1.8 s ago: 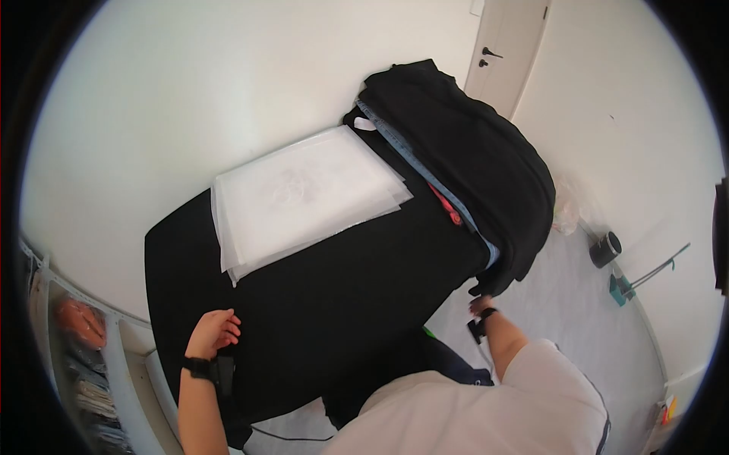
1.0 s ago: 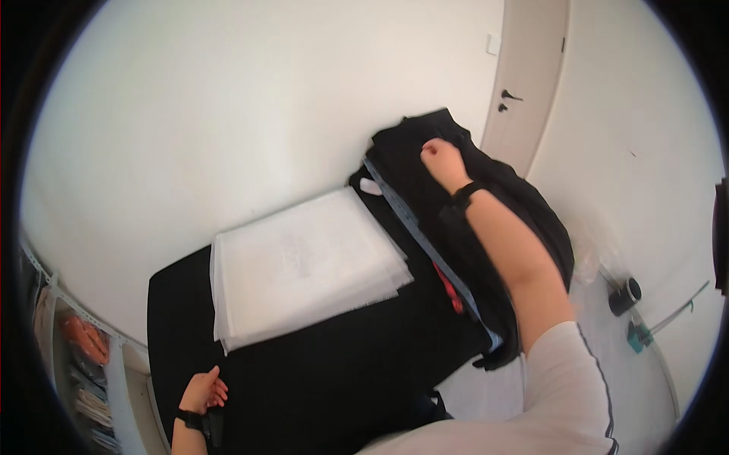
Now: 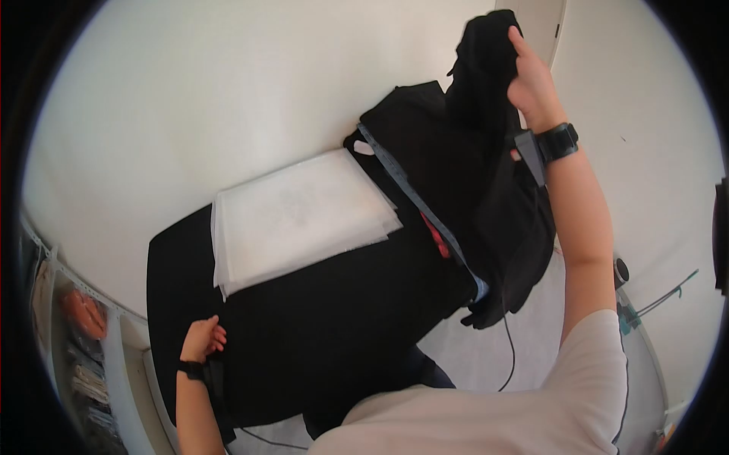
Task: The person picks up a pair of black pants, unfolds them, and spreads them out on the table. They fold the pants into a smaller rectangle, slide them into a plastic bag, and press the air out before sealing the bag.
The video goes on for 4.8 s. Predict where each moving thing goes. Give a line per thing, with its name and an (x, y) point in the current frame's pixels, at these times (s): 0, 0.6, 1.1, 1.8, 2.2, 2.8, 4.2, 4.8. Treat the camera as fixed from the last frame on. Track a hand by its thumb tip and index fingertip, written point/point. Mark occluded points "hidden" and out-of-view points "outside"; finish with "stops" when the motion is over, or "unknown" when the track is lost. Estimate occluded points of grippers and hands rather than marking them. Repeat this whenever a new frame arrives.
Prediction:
black pants: (501, 171) (415, 276) (388, 321) (529, 294) (561, 293) (542, 290) (536, 283) (529, 306)
left hand: (216, 317)/(223, 334) (336, 314)/(314, 296) (384, 329)/(373, 304) (548, 302)/(550, 290) (570, 282)/(567, 276) (604, 255)/(608, 239) (594, 202)/(592, 210) (604, 261)/(602, 244)
right hand: (508, 32)/(484, 30) (356, 350)/(345, 328) (365, 294)/(362, 307) (609, 263)/(596, 267) (667, 271)/(661, 274) (654, 283)/(652, 290) (670, 287)/(667, 287) (659, 310)/(669, 315)

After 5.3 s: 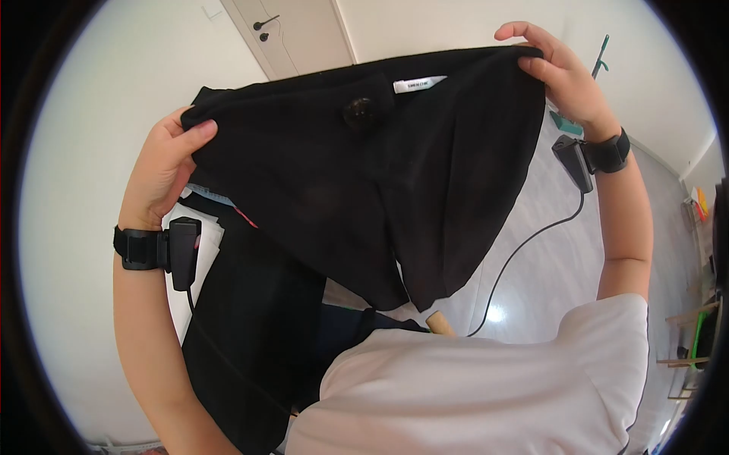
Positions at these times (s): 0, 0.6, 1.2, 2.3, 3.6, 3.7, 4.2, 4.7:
black pants: (387, 182) (363, 184) (376, 184) (407, 346) (338, 210) (343, 213) (355, 217) (350, 216)
left hand: (214, 123)/(228, 110) (204, 117)/(229, 101) (273, 98)/(275, 108) (267, 292)/(255, 271) (299, 159)/(273, 109) (317, 162)/(289, 112) (326, 167)/(327, 145) (320, 160)/(321, 159)
right hand: (522, 61)/(496, 40) (512, 52)/(496, 59) (438, 67)/(428, 69) (429, 191)/(417, 189) (315, 119)/(319, 113) (316, 131)/(321, 121) (365, 135)/(353, 133) (349, 151)/(381, 151)

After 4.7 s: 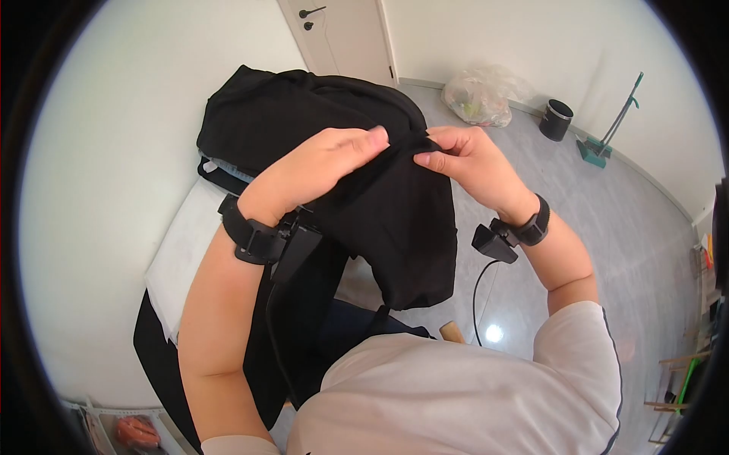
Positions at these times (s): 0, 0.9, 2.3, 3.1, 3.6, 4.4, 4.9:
black pants: (404, 222) (387, 217) (305, 172) (260, 264) (273, 276) (190, 334) (212, 329)
left hand: (386, 162)/(382, 160) (370, 150)/(369, 129) (99, 55)/(113, 29) unknown
right hand: (414, 158)/(441, 163) (423, 199)/(415, 175) (410, 265)/(410, 256) (428, 273)/(425, 267) (480, 151)/(475, 137) (270, 73)/(273, 67) (268, 112)/(272, 103)

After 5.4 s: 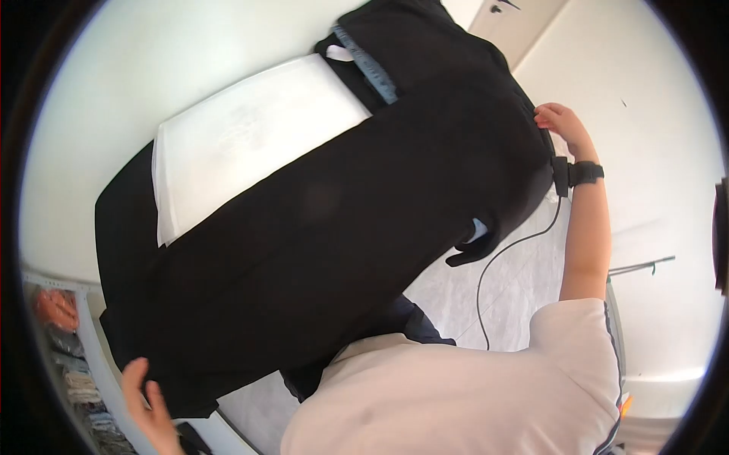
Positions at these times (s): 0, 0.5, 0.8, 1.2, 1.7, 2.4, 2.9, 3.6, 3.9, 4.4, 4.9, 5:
black pants: (330, 233) (346, 251) (330, 251) (297, 295) (273, 308) (267, 307) (266, 300) (277, 283) (284, 273) (359, 227) (357, 213) (355, 211)
left hand: (149, 384)/(141, 366) (291, 368)/(283, 352) (281, 358)/(278, 348) (278, 357)/(278, 353) (222, 377)/(219, 366) (246, 388)/(238, 361) (254, 376)/(253, 362) (219, 327)/(216, 341) (233, 330)/(230, 326) (268, 330)/(249, 300) stops
right hand: (539, 107)/(535, 110) (535, 144)/(541, 142) (539, 142)/(544, 135) (346, 354)/(327, 345) (314, 392)/(280, 369) (342, 389)/(322, 400) (382, 308)/(350, 301) (373, 231)/(384, 222) (381, 230)/(391, 220) (527, 140)/(534, 137) (505, 117)/(519, 101) (498, 113)/(510, 98)

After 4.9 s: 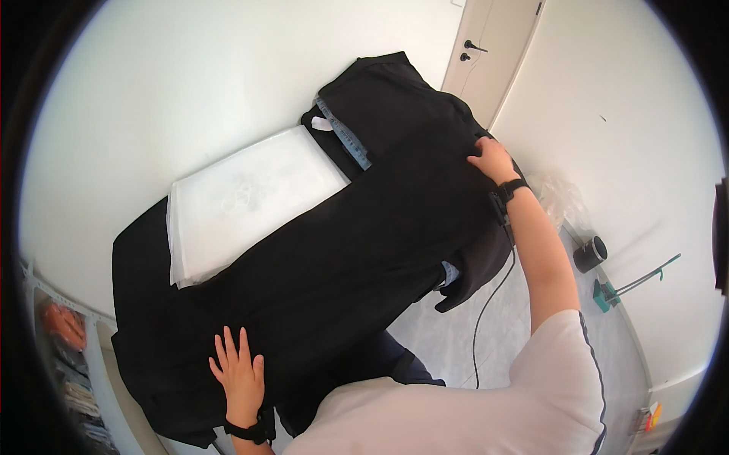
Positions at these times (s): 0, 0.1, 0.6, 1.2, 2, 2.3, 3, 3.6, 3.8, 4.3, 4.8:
black pants: (330, 262) (331, 261) (332, 266) (298, 295) (277, 314) (289, 302) (279, 311) (269, 315) (245, 336) (253, 330) (252, 332)
right hand: (467, 162)/(480, 145) (461, 161)/(473, 143) (464, 147)/(471, 141) (390, 169)/(386, 151) (358, 228)/(360, 217) (435, 232)/(444, 217) (442, 237)/(438, 229) (399, 221)/(401, 212) (288, 294)/(277, 278) (336, 338)/(306, 315) (355, 325)/(333, 308)

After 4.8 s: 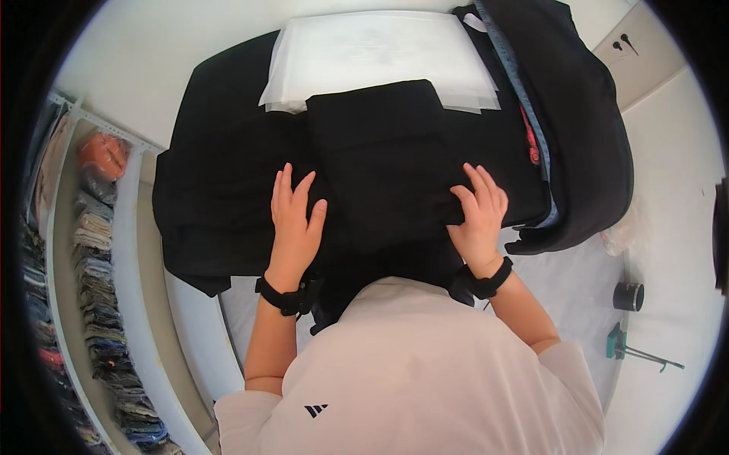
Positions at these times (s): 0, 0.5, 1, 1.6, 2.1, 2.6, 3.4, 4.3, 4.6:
black pants: (347, 176) (345, 177) (344, 174) (363, 164) (356, 162) (331, 166) (280, 188) (221, 194) (223, 193)
left hand: (319, 202)/(310, 174) (323, 119)/(316, 123) (333, 147)/(329, 122) (359, 226)/(374, 185) (351, 226)/(378, 193) (339, 202)/(333, 182) (379, 230)/(350, 188) (259, 218)/(267, 206) (257, 221)/(263, 204)
right hand: (458, 217)/(452, 187) (434, 213)/(420, 183) (443, 231)/(448, 190) (438, 198)/(446, 163) (460, 203)/(441, 172) (445, 230)/(433, 194) (374, 126)/(362, 114) (263, 108)/(274, 98) (268, 107)/(279, 96)

